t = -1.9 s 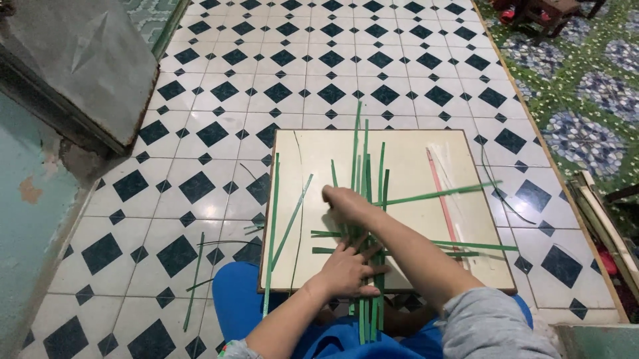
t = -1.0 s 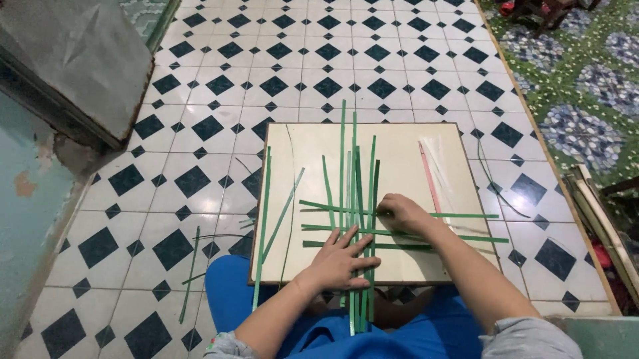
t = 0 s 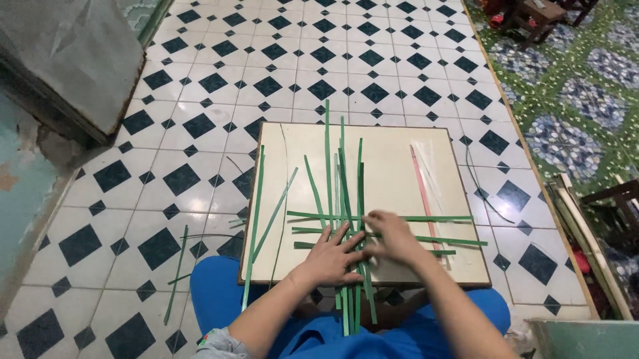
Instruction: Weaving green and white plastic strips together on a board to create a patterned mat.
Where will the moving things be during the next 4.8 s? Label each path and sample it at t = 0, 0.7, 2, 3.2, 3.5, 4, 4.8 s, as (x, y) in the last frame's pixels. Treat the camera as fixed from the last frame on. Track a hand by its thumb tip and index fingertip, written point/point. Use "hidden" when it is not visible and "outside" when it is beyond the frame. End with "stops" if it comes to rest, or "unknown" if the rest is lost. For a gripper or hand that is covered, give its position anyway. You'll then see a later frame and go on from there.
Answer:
green plastic strip: (379, 218) (379, 218) (383, 227) (393, 205) (391, 204) (385, 203) (382, 203)
long green plastic strip: (389, 236) (389, 236) (391, 238) (354, 195) (364, 195) (394, 225) (394, 226)
dark green plastic strip: (374, 248) (372, 246) (371, 253) (369, 247) (368, 251) (373, 272) (359, 250)
dark green plastic strip: (363, 237) (367, 242) (367, 242) (366, 220) (365, 219) (373, 223) (370, 223)
bunch of green plastic strips: (342, 219) (343, 223) (347, 232) (344, 220) (345, 220) (352, 222) (353, 223)
left hand: (363, 280)/(371, 252) (335, 247)/(333, 225) (334, 282)/(344, 233) (325, 237)/(330, 226) (328, 240)/(330, 228) (329, 239)/(330, 228) (363, 255)/(362, 209)
right hand: (368, 250)/(365, 220) (385, 248)/(376, 219) (381, 249)/(377, 226) (370, 235)/(354, 190) (366, 221)/(361, 189) (378, 282)/(361, 224) (391, 237)/(369, 203)

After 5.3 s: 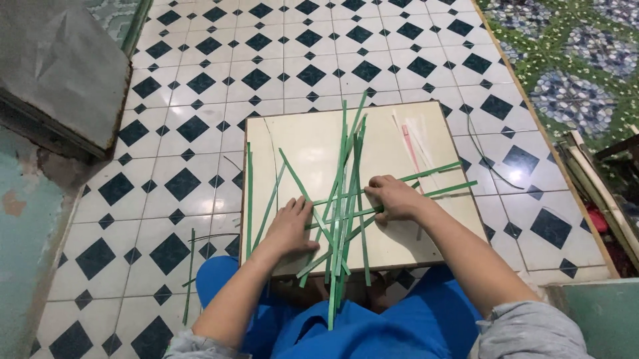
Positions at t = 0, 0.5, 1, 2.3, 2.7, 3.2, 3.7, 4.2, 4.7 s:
dark green plastic strip: (349, 236) (354, 227) (355, 224) (353, 229) (353, 230) (363, 227) (367, 217) (366, 217) (374, 219)
short green plastic strip: (315, 211) (316, 205) (323, 204) stops
left hand: (319, 247)/(312, 202) (314, 193)/(312, 176) (316, 246)/(322, 229) (291, 242)/(318, 210) (283, 248)/(317, 213) (327, 245)/(322, 203) (325, 219)/(321, 201) (318, 231)/(332, 212) (324, 240)/(332, 228)
right hand: (379, 217)/(366, 190) (359, 226)/(354, 189) (359, 225)/(356, 187) (385, 227)/(364, 199) (385, 226)/(364, 199) (372, 224)/(364, 195) (361, 217)/(362, 187) (356, 223)/(351, 208) (350, 248)/(344, 238)

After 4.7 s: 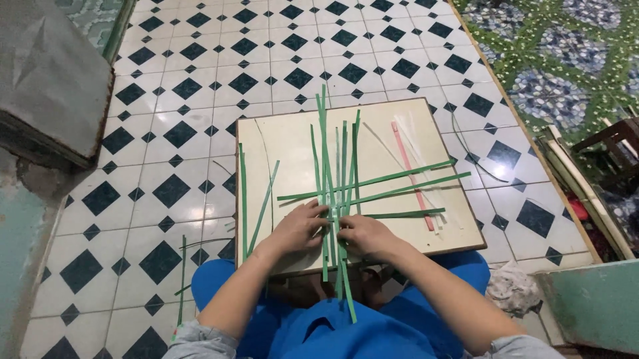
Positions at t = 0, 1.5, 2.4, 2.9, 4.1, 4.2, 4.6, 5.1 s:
left hand: (321, 240)/(328, 227) (340, 247)/(351, 235) (344, 246)/(354, 229) (339, 246)/(351, 230) (344, 249)/(352, 229) stops
right hand: (347, 246)/(340, 237) (350, 283)/(356, 291) (362, 279)/(370, 292) (351, 280)/(354, 293) (368, 206)/(359, 190) (366, 192)/(359, 177) (366, 182)/(362, 181) (350, 188)/(346, 185)

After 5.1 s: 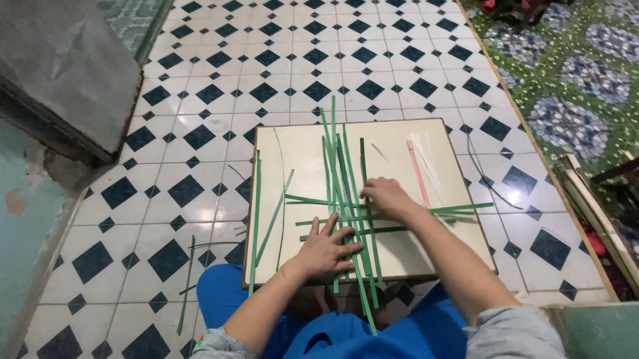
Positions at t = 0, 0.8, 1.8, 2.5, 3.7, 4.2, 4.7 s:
dark green plastic strip: (377, 230) (378, 229) (384, 230) (379, 247) (393, 267) (375, 244) (368, 243)
dark green plastic strip: (369, 209) (370, 210) (377, 212) (377, 212) (379, 218) (375, 214) (375, 214)
left hand: (355, 266)/(361, 246) (354, 266)/(363, 244) (322, 236)/(322, 211) (319, 220)/(321, 215) (326, 249)/(327, 237) (313, 231)/(323, 226) (322, 262)/(325, 217)
right hand: (365, 204)/(361, 201) (364, 188)/(361, 183) (397, 230)/(380, 206) (393, 225)/(380, 211) (417, 272)/(408, 250) (405, 241)/(399, 243) (400, 237)/(387, 217)

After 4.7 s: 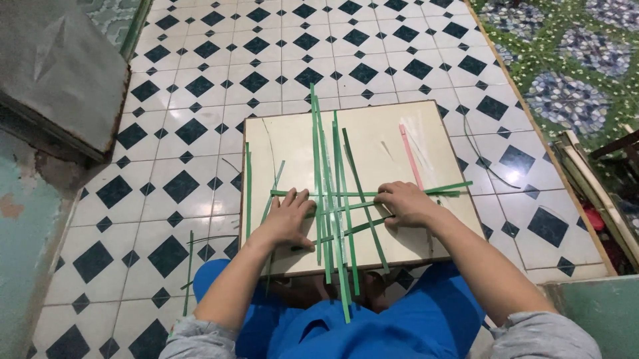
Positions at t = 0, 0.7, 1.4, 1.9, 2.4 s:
dark green plastic strip: (357, 228) (363, 215) stops
dark green plastic strip: (362, 199) (362, 199) (365, 197) (350, 198) (348, 198)
left hand: (312, 249)/(314, 204) (311, 224)/(315, 204) (347, 249)/(354, 224) (354, 253)/(356, 223) (279, 217)/(272, 207)
right hand: (389, 221)/(376, 201) (384, 212)/(377, 197) (361, 246)/(364, 222) (355, 245)/(357, 223) (374, 228)/(380, 210)

